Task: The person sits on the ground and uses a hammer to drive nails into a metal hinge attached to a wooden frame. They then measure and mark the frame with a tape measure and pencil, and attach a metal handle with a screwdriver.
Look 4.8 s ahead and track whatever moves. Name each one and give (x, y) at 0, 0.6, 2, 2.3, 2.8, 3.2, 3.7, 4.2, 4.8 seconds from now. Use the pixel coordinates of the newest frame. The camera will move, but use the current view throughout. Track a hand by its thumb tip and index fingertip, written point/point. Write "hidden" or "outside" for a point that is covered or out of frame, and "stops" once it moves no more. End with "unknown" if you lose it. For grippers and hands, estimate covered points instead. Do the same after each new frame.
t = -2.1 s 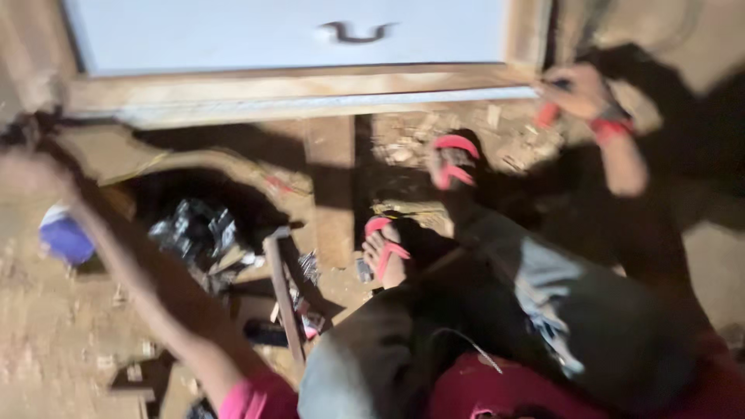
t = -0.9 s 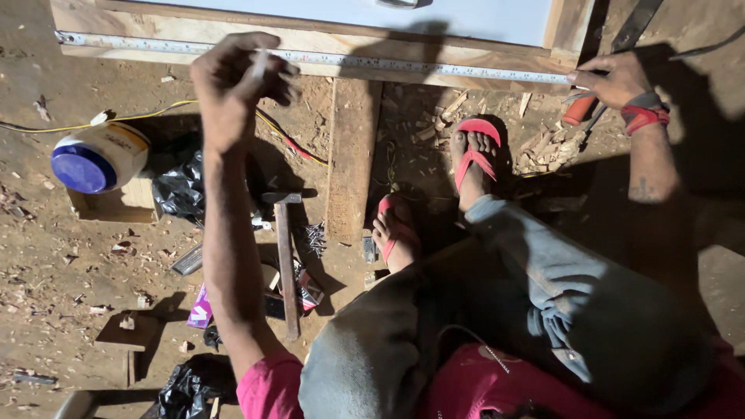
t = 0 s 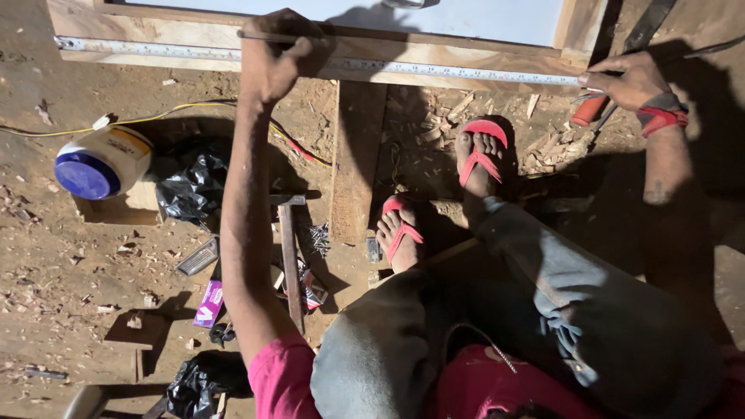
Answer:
grey pencil: (270, 37) (271, 42) (276, 49) (276, 49) (272, 46) (278, 47) (265, 49) (275, 59) (272, 67)
left hand: (315, 38)/(327, 24) (313, 42)/(326, 35) (317, 48)/(320, 39) (313, 45)/(322, 35) (311, 34)/(296, 7) (315, 43)/(320, 27) (300, 39)/(296, 15) (304, 56)/(302, 27) (300, 34)/(306, 24)

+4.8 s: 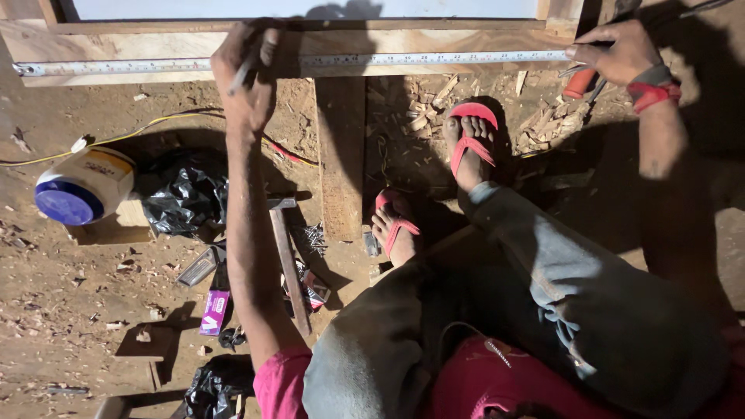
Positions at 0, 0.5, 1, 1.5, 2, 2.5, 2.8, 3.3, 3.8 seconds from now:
blue tape measure: (594, 51) (516, 104) (502, 113) (523, 125) (525, 124) (521, 118) (461, 132) (588, 3) (590, 38)
grey pencil: (244, 70) (259, 162) (290, 105) (329, 33) (321, 31) (269, 61) (408, 154) (325, 156) (372, 69)
metal pull handle: hidden outside (362, 13) (348, 39) (341, 46) (340, 3) stops
left hand: (269, 32)/(274, 20) (243, 149)/(239, 131) unknown
right hand: (576, 57)/(582, 48) (496, 109)/(496, 101) (485, 117)/(488, 112) (503, 127)/(504, 122) (503, 124)/(503, 119) (504, 116)/(504, 112) (460, 109)/(455, 107) (615, 14)/outside (570, 7)/outside

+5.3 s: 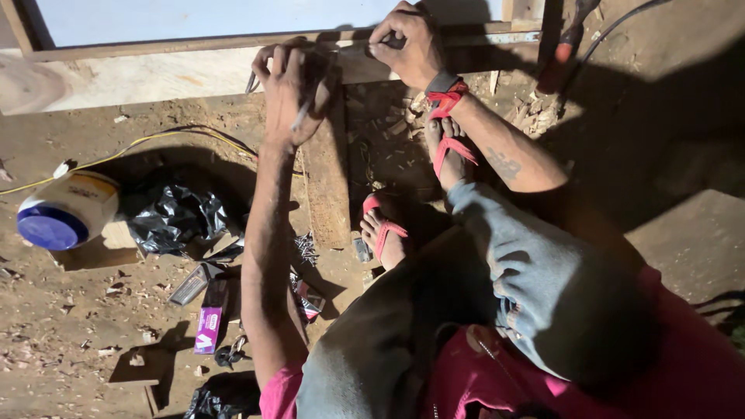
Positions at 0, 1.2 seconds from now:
grey pencil: (304, 109) (316, 88)
left hand: (337, 72)/(322, 52) (344, 62)/(338, 49)

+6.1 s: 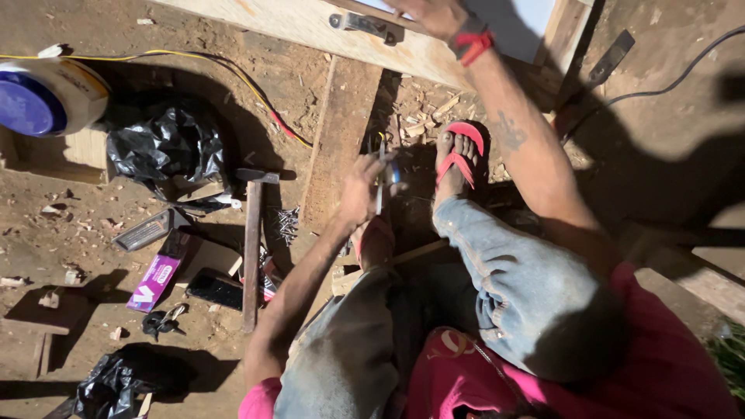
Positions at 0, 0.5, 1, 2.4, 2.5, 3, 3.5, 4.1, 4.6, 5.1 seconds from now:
blue tape measure: (392, 175) (379, 130) (479, 80) (487, 94) (480, 110) (478, 100) (485, 95) (482, 89) stops
grey pencil: (381, 177) (338, 147) outside outside (184, 17) (238, 105) (215, 103) (273, 13) (284, 13) (286, 13)
left hand: (388, 187)/(391, 150) (360, 122)/(359, 115) outside outside outside (245, 51)/(237, 31) (223, 52)/(221, 38) (316, 19)/(327, 8) (327, 26)/(329, 21) (323, 33)/(322, 21)

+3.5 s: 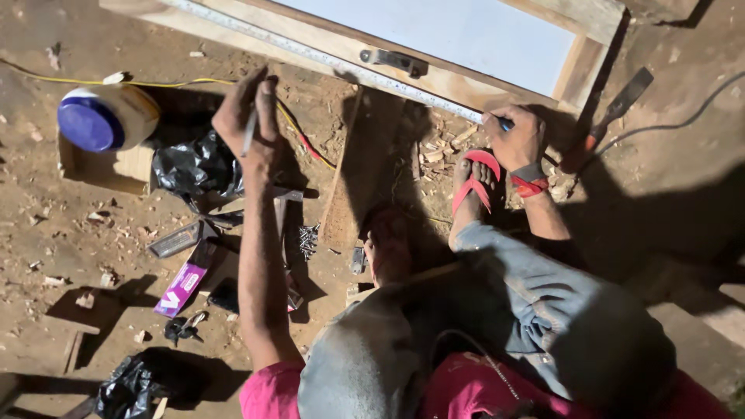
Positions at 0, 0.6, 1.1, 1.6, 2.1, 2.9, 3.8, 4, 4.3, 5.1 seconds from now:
blue tape measure: (503, 125) (501, 118) (504, 118) (505, 119) (503, 119) (417, 175) (365, 189) (341, 168) (335, 146) (335, 191)
grey pencil: (250, 126) (308, 48) (318, 47) (319, 47) (318, 46) (351, 194) (342, 192) (328, 177) (324, 154) (320, 201)
metal pull handle: (393, 61) (393, 61) (393, 61) (393, 61) (393, 61) (393, 61) (393, 61) (393, 61) (388, 61) (412, 62)
left hand: (261, 81)/(260, 68) (347, 54)/(357, 43) (356, 59)/(358, 54) (352, 65)/(352, 55) (352, 62)/(356, 48) (366, 170)/(362, 161) (367, 164)/(366, 159) (341, 141)/(339, 138) (329, 120)/(322, 116) (325, 168)/(322, 168)
right hand: (488, 114)/(492, 114) (488, 109)/(491, 108) (491, 111)/(492, 111) (491, 111)/(494, 112) (490, 111)/(492, 110) (407, 175)/(409, 172) (371, 141)/(367, 133) (373, 93)/(377, 68) (379, 81)/(384, 40) (400, 97)/(414, 45)

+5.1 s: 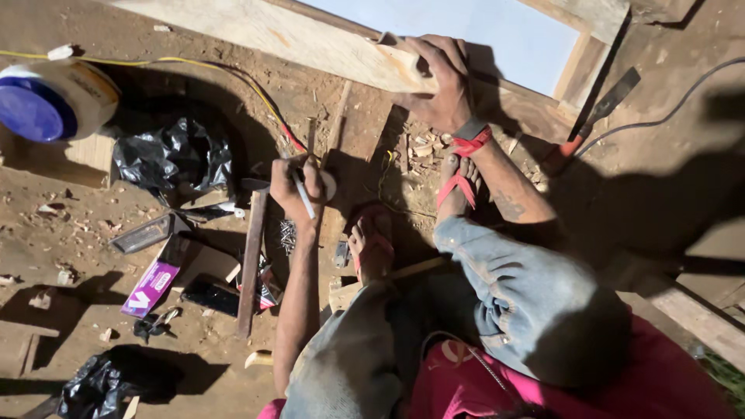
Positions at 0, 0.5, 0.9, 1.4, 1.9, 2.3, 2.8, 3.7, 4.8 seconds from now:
blue tape measure: (319, 184) (337, 167) (351, 154) (349, 152) (353, 144) (350, 145) (350, 145) (350, 145) (389, 165)
grey pencil: (303, 194) (320, 174) (334, 154) (332, 154) (340, 148) (337, 143) (342, 144) (340, 144) (397, 198)
metal pull handle: (405, 50) (385, 62) (385, 63) (387, 60) (387, 62) (383, 65) (382, 65) (383, 63) (397, 52)
left hand: (308, 159)/(305, 159) (330, 140)/(323, 139) (346, 119)/(337, 117) (344, 122)/(335, 120) (350, 120)/(338, 111) (348, 123)/(339, 110) (355, 131)/(342, 112) (350, 129)/(341, 111) (400, 173)/(405, 154)
right hand: (390, 86)/(407, 32) (390, 64)/(393, 64) (389, 71)/(398, 68) (393, 73)/(400, 70) (392, 76)/(402, 75) (389, 80)/(400, 77) (388, 81)/(398, 77) (386, 79)/(397, 74) (442, 93)/(400, 56)

